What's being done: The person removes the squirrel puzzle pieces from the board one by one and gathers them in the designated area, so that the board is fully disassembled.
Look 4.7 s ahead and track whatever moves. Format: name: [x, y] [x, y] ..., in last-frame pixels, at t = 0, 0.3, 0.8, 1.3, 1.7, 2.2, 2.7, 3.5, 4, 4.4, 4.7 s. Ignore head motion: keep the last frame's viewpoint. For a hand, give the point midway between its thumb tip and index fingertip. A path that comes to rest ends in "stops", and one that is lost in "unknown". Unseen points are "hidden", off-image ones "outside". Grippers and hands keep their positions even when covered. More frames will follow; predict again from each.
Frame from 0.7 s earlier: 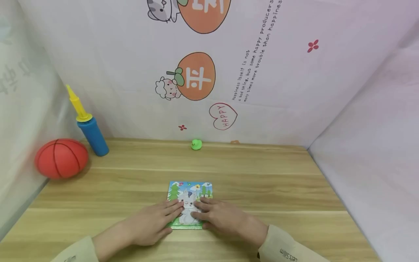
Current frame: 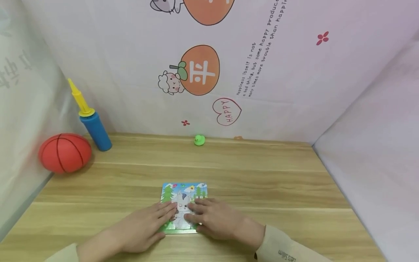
corner puzzle piece with small trees: [200, 193] [200, 193] [200, 193] [196, 191] [196, 191] [214, 186] [266, 184] stops
left hand: [178, 221] [182, 205] [186, 206] [185, 206] [186, 206] [186, 206] [186, 205] [185, 205] [185, 205] [183, 203] [179, 203]
right hand: [194, 221] [198, 195] [200, 196] [199, 196] [199, 196] [215, 188] [268, 182] [263, 179] [194, 189] [188, 192] [188, 192]

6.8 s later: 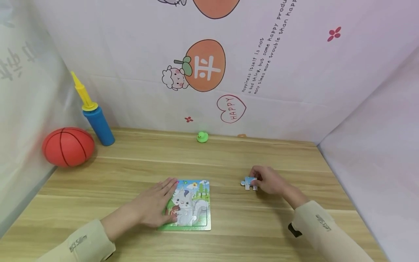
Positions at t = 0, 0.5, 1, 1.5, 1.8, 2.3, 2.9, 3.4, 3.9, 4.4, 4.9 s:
corner puzzle piece with green treetop: hidden hidden hidden [172, 189] [172, 189] [171, 189] [170, 189] [170, 188] [183, 184] [223, 183] [222, 183]
left hand: [182, 200] [182, 201] [182, 201] [177, 197] [172, 195] stops
right hand: [255, 181] [254, 182] [253, 181] [210, 180] [182, 193] [179, 197] [178, 196] [172, 190] [187, 181] [224, 180] [224, 180]

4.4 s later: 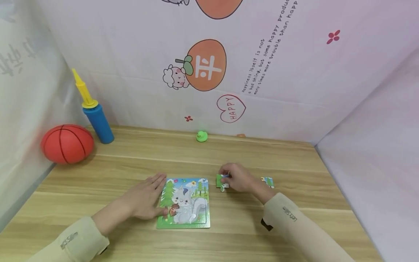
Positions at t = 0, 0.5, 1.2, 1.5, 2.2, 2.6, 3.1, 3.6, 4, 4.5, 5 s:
puzzle piece with squirrel tail top: [199, 202] [199, 202] [199, 202] [199, 202] [199, 202] [198, 200] [197, 200] [206, 201] [249, 190] [272, 201] [271, 201]
left hand: [172, 195] [172, 196] [173, 195] [179, 198] [188, 213] [188, 214] unknown
right hand: [223, 179] [223, 179] [221, 178] [204, 189] [199, 205] [199, 205] [201, 204] [212, 199] [253, 189] [275, 201] [275, 200]

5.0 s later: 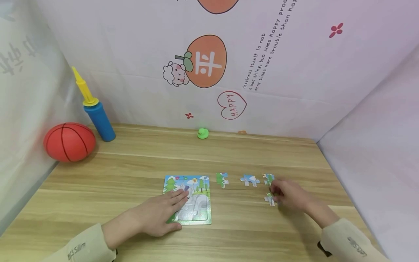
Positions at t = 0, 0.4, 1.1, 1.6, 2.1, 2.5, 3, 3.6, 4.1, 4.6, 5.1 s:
puzzle piece with squirrel face: [186, 198] [186, 198] [186, 198] [186, 198] [185, 197] [185, 195] [234, 192] [251, 200] stops
left hand: [189, 212] [190, 211] [180, 203] stops
right hand: [276, 197] [270, 192] [199, 191] [188, 199] [187, 198] [189, 195] [236, 187] [255, 194] [253, 195] [252, 194] [213, 191]

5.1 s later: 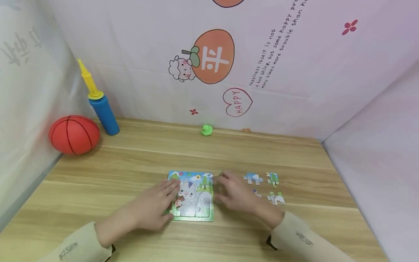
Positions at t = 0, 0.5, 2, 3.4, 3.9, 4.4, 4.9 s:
puzzle piece with tree and acorn top: hidden [174, 194] [174, 192] [227, 193] [226, 193] [226, 194] hidden
left hand: [181, 200] [176, 189] [175, 191] unknown
right hand: [217, 189] [183, 198] [182, 194] [235, 192] [235, 192] [234, 192] [210, 203]

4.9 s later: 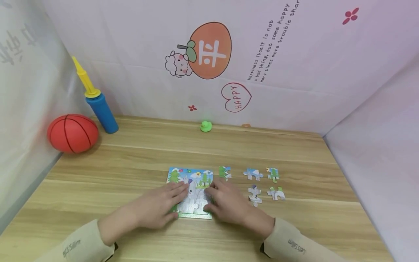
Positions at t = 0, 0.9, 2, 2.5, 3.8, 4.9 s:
corner puzzle piece with tail base and grass: [201, 207] [201, 204] [279, 229] [282, 228] stops
left hand: [188, 202] [187, 224] unknown
right hand: [209, 200] [205, 204] [282, 222] [284, 222] [257, 198] [186, 208]

